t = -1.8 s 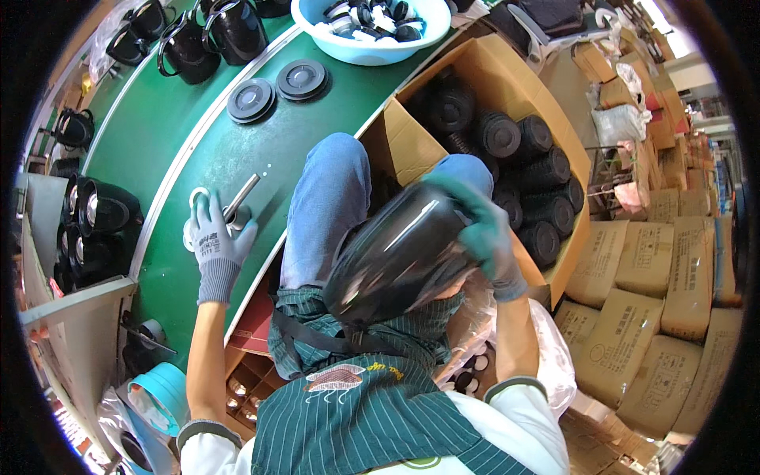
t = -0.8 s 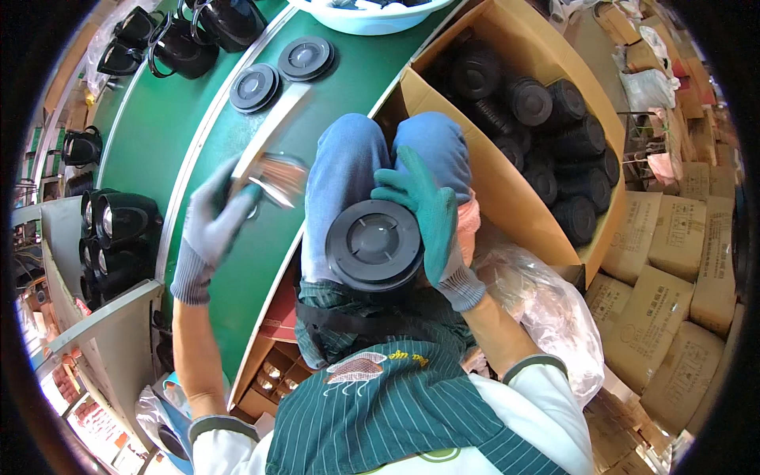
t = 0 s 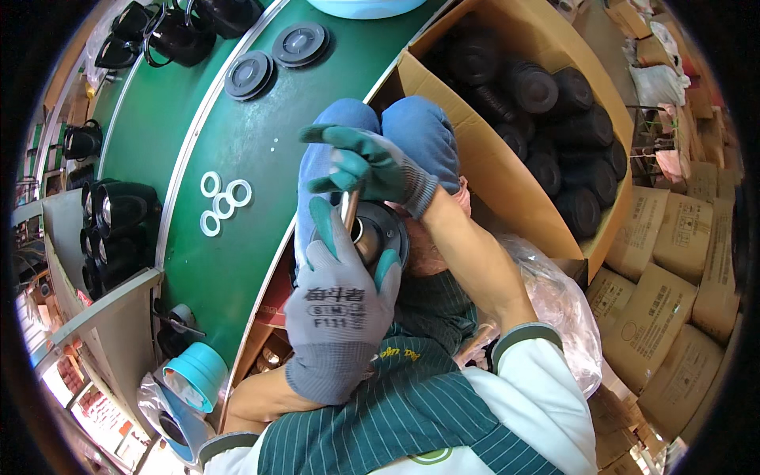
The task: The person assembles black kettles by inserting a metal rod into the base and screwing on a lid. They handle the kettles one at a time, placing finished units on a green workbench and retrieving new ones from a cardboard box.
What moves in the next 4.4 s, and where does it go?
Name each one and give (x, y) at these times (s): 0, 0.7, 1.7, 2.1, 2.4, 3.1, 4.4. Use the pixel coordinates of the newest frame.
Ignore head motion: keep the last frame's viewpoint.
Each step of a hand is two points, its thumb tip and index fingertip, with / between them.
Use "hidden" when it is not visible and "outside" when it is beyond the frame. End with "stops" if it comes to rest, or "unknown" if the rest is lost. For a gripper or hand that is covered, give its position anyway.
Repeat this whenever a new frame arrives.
black kettle: (374, 243) (374, 243) (375, 240) (379, 164) (224, 145) (186, 48) (190, 44)
metal T-handle wrench: (351, 214) (359, 242) (257, 142) (247, 157) stops
left hand: (387, 268)/(319, 211) (315, 211)/(325, 174) (260, 168)/(243, 151) (288, 261)/(250, 230) (207, 205)/(167, 197) (177, 50)/(149, 38) (132, 195)/(116, 184)
right hand: (342, 135)/(299, 138) (453, 208)/(422, 230) (380, 296)/(386, 219) (447, 180)/(445, 125) (315, 100)/(290, 113) (315, 122)/(289, 129) (270, 177)/(254, 155)

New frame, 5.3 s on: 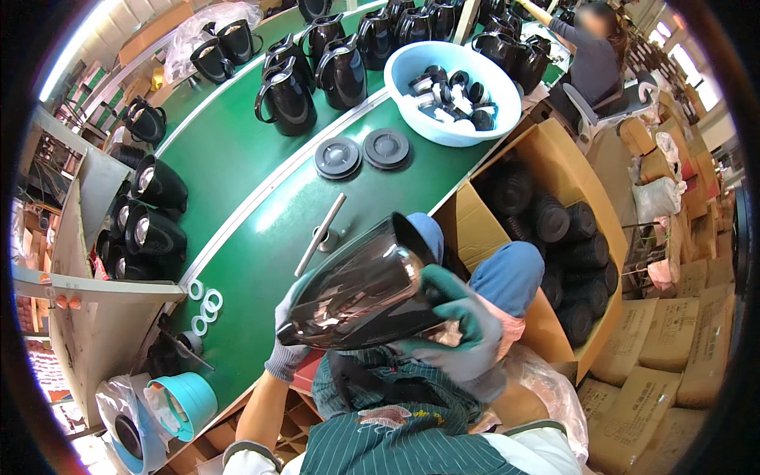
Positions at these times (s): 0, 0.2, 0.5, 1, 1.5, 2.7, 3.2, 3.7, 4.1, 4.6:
black kettle: (362, 291) (322, 296) (303, 303) (324, 301) (357, 316) (384, 317) (389, 306) (394, 310) (442, 304) (485, 317)
round black base lid: (387, 148) (387, 148) (380, 149) (368, 198) (409, 307) (461, 314) (463, 301) (475, 301) (487, 302) hidden
left hand: (311, 310)/(310, 281) (305, 295)/(311, 278) (301, 303)/(306, 289) (320, 322)/(324, 306) (354, 321)/(375, 293) (333, 297)/(330, 281) (334, 289)/(331, 271) (343, 294)/(339, 274) (431, 348)/(438, 277) (444, 386)/(465, 303)
right hand: (402, 348)/(425, 310) (372, 344)/(369, 313) (365, 177)/(386, 137) (375, 238)/(370, 188) (418, 375)/(408, 327) (470, 337)/(472, 263) (481, 321)/(474, 259) (493, 326)/(476, 260) (495, 298)/(477, 279) (517, 277)/(498, 260)

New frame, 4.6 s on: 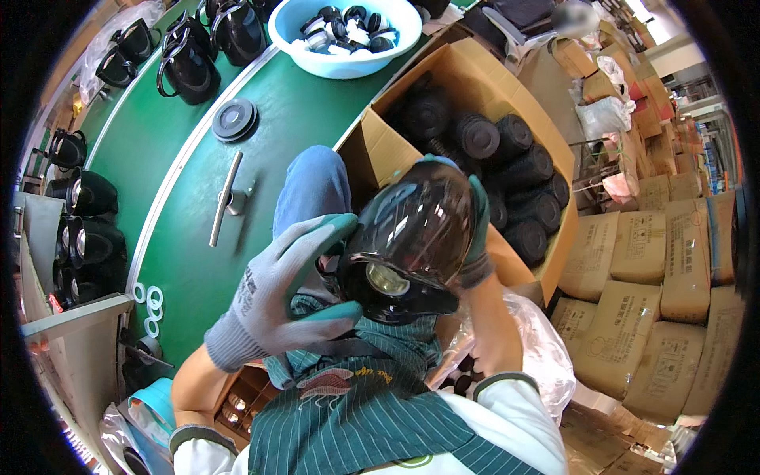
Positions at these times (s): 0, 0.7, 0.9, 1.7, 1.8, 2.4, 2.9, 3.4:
black kettle: (406, 243) (396, 215) (398, 234) (340, 265) (336, 262) (338, 284) stops
metal T-handle wrench: (227, 199) (227, 199) (227, 199) (226, 192) (223, 195) (338, 237) (329, 270) (362, 267)
round black base lid: hidden hidden hidden (338, 257) (334, 253) (337, 281) stops
left hand: (348, 327)/(341, 221) (420, 286)/(348, 230) (390, 318)/(336, 267) (229, 216)/(209, 207) (229, 214)/(216, 207) (336, 274)/(298, 238) (287, 206)/(311, 222) (415, 201)/(399, 207)
right hand: (440, 196)/(417, 181) (429, 231)/(398, 212) (434, 238)/(401, 219) (337, 282)/(338, 210) (339, 262)/(345, 195) (366, 172)/(338, 167) (425, 253)/(399, 293) (310, 360)/(324, 344)

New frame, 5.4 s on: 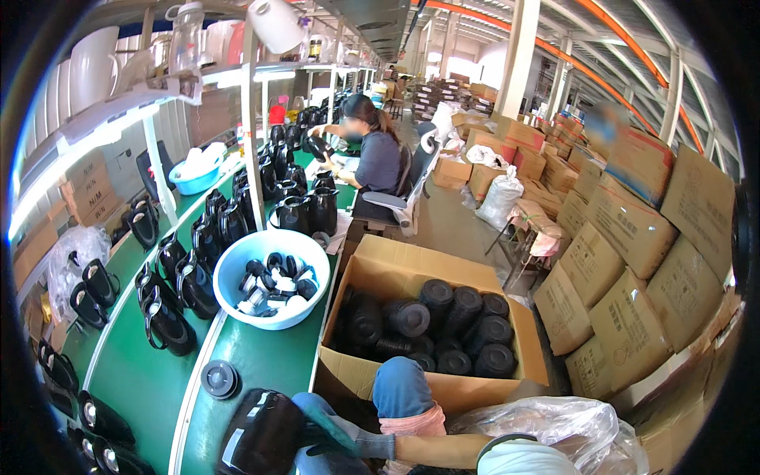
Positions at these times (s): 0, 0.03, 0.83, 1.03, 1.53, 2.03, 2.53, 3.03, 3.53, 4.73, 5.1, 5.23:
black kettle: (259, 436) (241, 434) (148, 334) stops
black kettle: (104, 418) (104, 418) (104, 418) (99, 394) (137, 390) (275, 452) (307, 445) outside outside outside outside outside
round black base lid: (220, 379) (220, 379) (220, 379) (220, 379) (220, 379) (220, 379) (220, 379) (220, 379) (216, 382) (334, 461) (374, 442) (353, 447)
left hand: outside outside/(223, 472) (133, 348)/(107, 335) (118, 382)/(107, 383) (143, 421)/(130, 397) outside outside/(249, 466) outside/(259, 465) outside outside outside outside/(254, 473)
right hand: (317, 415)/(298, 421) (311, 419)/(291, 428) (324, 433)/(310, 447) (325, 438)/(307, 449) (298, 455)/(278, 440) (317, 468)/(304, 458) (354, 467)/(353, 437) outside (234, 406)/(217, 362) outside/(320, 434) (370, 448)/(340, 423) (380, 463)/(343, 412)

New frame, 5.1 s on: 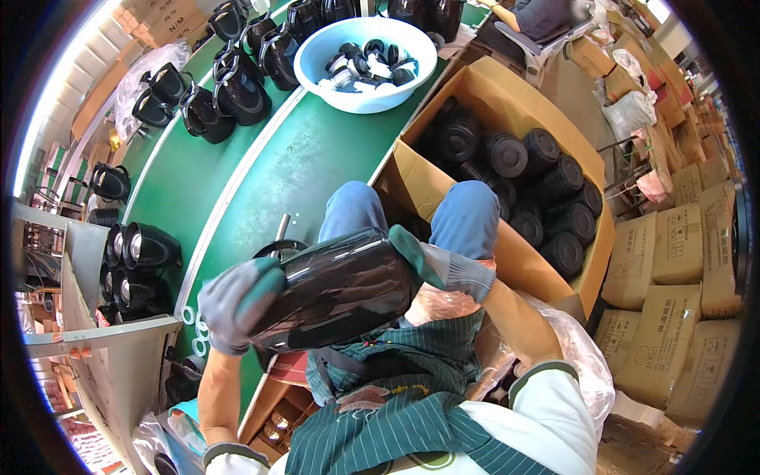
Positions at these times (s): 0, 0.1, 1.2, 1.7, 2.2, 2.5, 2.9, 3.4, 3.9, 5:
black kettle: (336, 291) (307, 287) (312, 275) (305, 267) (336, 282) (312, 326) (358, 292) (419, 283) (401, 311) (369, 284)
round black base lid: (407, 264) (379, 259) (359, 249) (365, 232) (405, 258) (348, 346) (430, 274) hidden hidden (444, 252)
left hand: (272, 290)/(271, 273) (263, 280)/(257, 263) (287, 273)/(284, 253) (269, 271)/(254, 252) (289, 272)/(282, 250) (310, 298)/(326, 281) (316, 290)/(322, 228) (354, 376)/(342, 309) (370, 369)/(349, 319) (324, 339)/(305, 274)
right hand: (400, 270)/(381, 225) (401, 294)/(389, 210) (372, 232)/(352, 186) (377, 232)/(356, 184) (393, 304)/(392, 212) (373, 425)/(318, 371) (427, 247)/(391, 235) (422, 272)/(430, 237) (420, 259)/(400, 246) (437, 228)/(406, 212)

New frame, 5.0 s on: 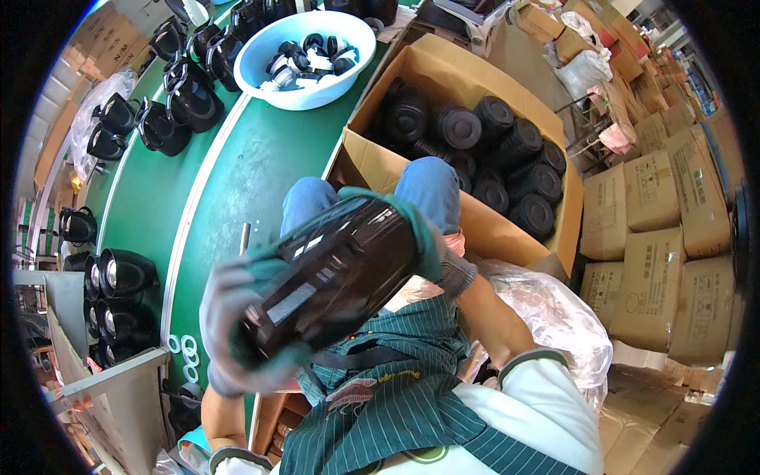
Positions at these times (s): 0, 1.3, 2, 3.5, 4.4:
black kettle: (332, 275) (353, 297) (351, 306) stops
metal T-handle wrench: (245, 240) (333, 247) (334, 262) (335, 239) (318, 237)
round black base lid: (406, 232) (345, 281) (348, 289) stops
left hand: (293, 338)/(262, 275) (317, 275)/(313, 234) (303, 240)/(319, 228) (350, 254)/(315, 244) (353, 273)/(304, 250)
right hand: (394, 209)/(362, 198) (358, 318)/(389, 231) (386, 208)/(371, 241) (311, 366)/(308, 346) (327, 190)/(310, 200)

